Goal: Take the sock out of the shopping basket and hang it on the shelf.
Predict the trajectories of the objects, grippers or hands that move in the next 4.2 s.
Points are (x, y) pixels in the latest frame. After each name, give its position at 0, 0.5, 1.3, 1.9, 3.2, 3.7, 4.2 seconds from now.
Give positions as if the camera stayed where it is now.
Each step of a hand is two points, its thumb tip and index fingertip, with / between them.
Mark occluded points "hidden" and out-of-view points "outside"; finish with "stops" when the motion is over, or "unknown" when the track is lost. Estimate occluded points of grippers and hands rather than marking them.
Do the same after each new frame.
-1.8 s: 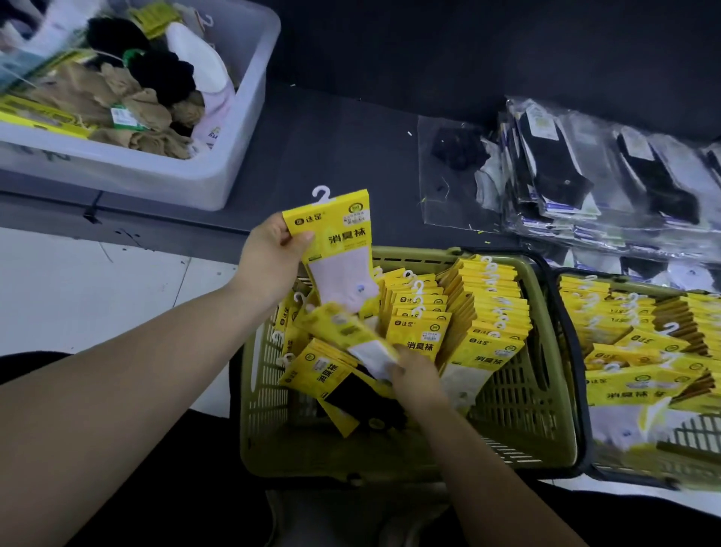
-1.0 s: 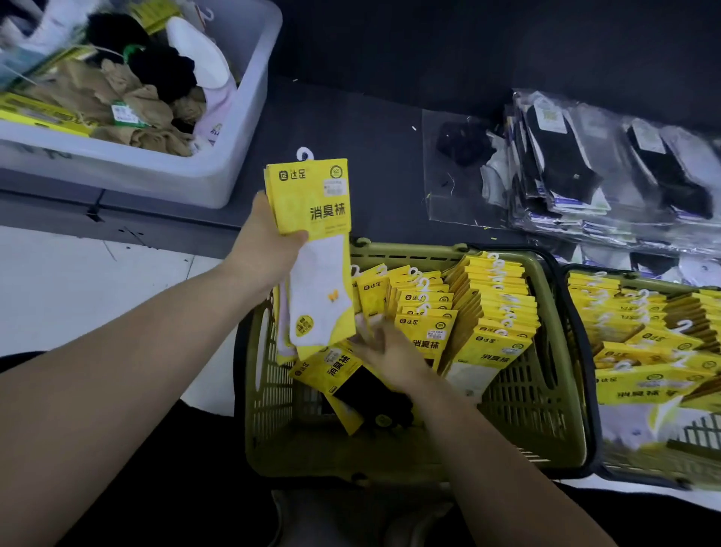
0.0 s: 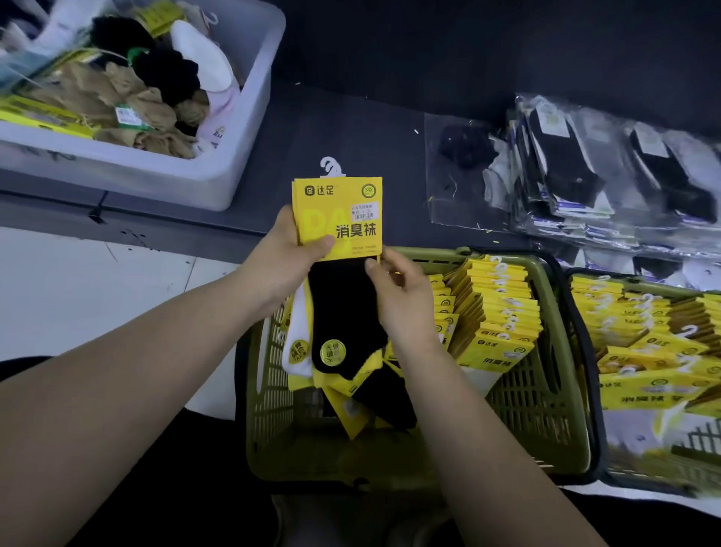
black ankle socks on yellow card: (342, 280) (300, 263) (303, 267) hidden hidden hidden hidden
black low-cut socks on yellow card: (385, 395) (359, 379) (336, 297) (365, 288) hidden outside outside
black ankle socks on yellow card: (420, 352) (420, 352) (405, 374) (453, 265) outside outside hidden
left hand: (332, 232)/(320, 212) (293, 224)/(294, 192) (327, 233)/(318, 209) (363, 226)/(361, 193) unknown
right hand: (372, 258)/(364, 243) (359, 365)/(365, 353) (426, 335)/(428, 308) (469, 194)/(466, 194) unknown

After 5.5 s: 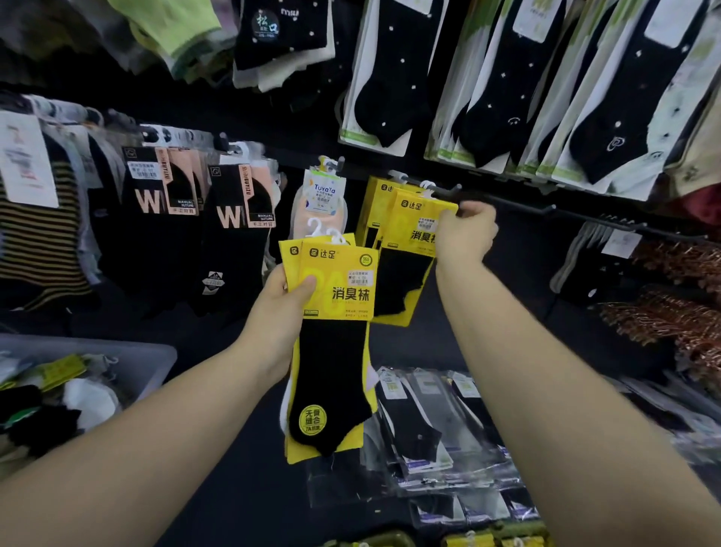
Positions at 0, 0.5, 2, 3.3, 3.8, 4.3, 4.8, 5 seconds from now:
lilac socks on yellow card: hidden (302, 327) (333, 323) (362, 341) (419, 312) (409, 280) (392, 254) (385, 247)
white butterfly socks on yellow card: hidden (332, 337) (362, 353) (425, 249) (425, 249) hidden hidden hidden
black ankle socks on yellow card: (331, 347) (401, 336) (421, 247) hidden hidden hidden hidden hidden
black low-cut socks on yellow card: (403, 259) (416, 233) hidden hidden hidden hidden hidden hidden
left hand: (310, 275)/(320, 262) (323, 285)/(331, 267) (329, 277)/(337, 263) (341, 277)/(356, 269) (351, 297)/(363, 281) (316, 311)/(336, 298) (327, 333)/(343, 320) (328, 341)/(345, 327)
right hand: (446, 210)/(457, 203) (417, 267)/(439, 248) (388, 265)/(393, 268) (374, 265)/(376, 259) (455, 225)/(451, 220) (433, 195)/(430, 204) (399, 225)/(405, 198) (390, 236)/(394, 208)

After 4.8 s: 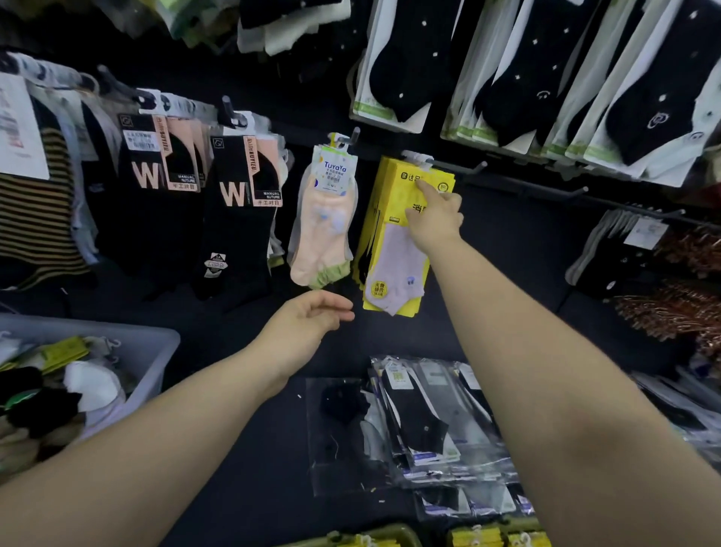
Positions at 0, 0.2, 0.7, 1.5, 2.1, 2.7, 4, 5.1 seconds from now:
left hand: (335, 321)/(353, 307) (337, 329)/(355, 314) (291, 491)/(313, 491) outside outside outside outside outside/(154, 539)
right hand: (413, 208)/(419, 179) (404, 220)/(408, 190) (334, 475)/(332, 460) outside outside (261, 541)/(274, 533) outside outside

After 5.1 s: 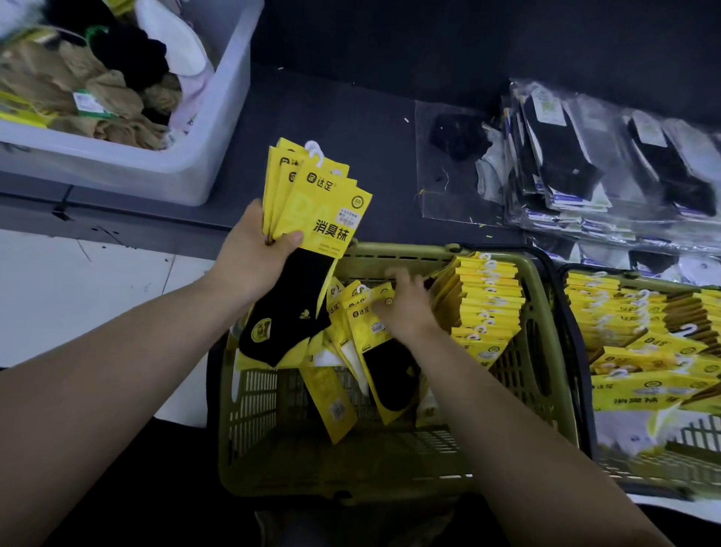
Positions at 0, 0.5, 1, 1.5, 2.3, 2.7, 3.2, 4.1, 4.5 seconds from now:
black socks with motif on yellow card: (304, 271) (312, 277) (310, 269) (450, 137) outside outside outside outside outside
black low-cut socks on yellow card: (385, 355) (384, 361) (414, 332) (536, 178) outside outside hidden hidden hidden
left hand: (299, 228)/(285, 205) (308, 239)/(298, 211) (310, 228)/(303, 205) (494, 81)/(487, 20) outside outside outside outside outside
right hand: (375, 300)/(385, 274) (359, 338)/(398, 306) (435, 282)/(442, 293) (600, 59)/(618, 27) unknown

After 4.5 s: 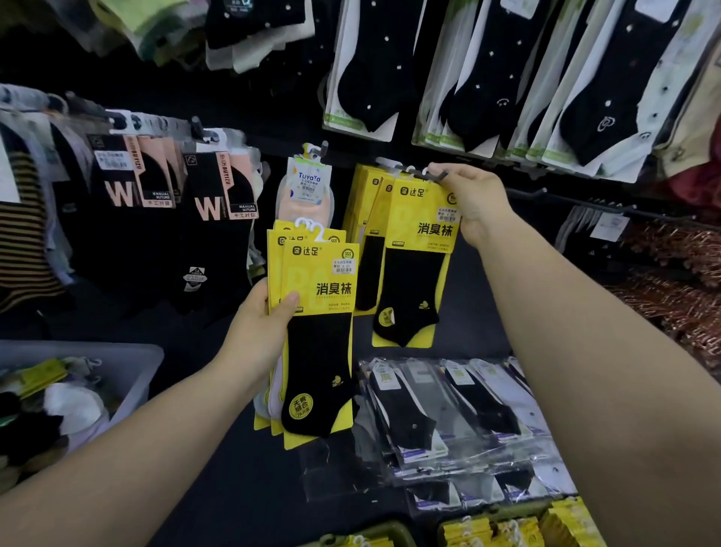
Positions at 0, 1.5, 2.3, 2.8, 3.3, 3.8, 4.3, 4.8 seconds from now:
grey socks on yellow card: hidden hidden (322, 321) (312, 331) (339, 331) (378, 334) (413, 278) (385, 255)
lilac socks on yellow card: hidden (321, 336) (416, 307) (402, 272) (404, 233) (404, 233) (404, 233) hidden
black socks with motif on yellow card: (318, 342) (398, 261) (395, 237) hidden hidden hidden hidden hidden
left hand: (294, 289)/(302, 278) (312, 289)/(318, 276) (309, 282)/(325, 276) (300, 289)/(317, 285) (322, 288)/(336, 281) (362, 304)/(376, 297) (352, 308)/(343, 278) (315, 325)/(309, 292)
right hand: (424, 168)/(425, 171) (415, 175)/(413, 186) (447, 216)/(448, 215) (430, 182)/(431, 175) (369, 236)/(367, 242) (392, 247)/(394, 244) (450, 188)/(446, 185) (421, 181)/(413, 170)

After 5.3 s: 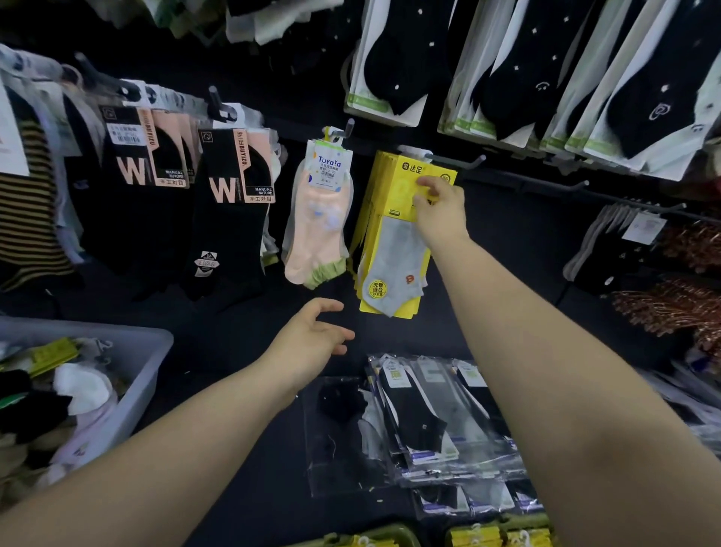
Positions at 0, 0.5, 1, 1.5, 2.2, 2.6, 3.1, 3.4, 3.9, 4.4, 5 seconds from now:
left hand: (342, 331)/(348, 306) (323, 410)/(341, 403) outside outside outside outside outside outside outside outside outside
right hand: (419, 195)/(415, 180) (361, 366)/(362, 347) outside outside outside outside outside outside outside outside outside

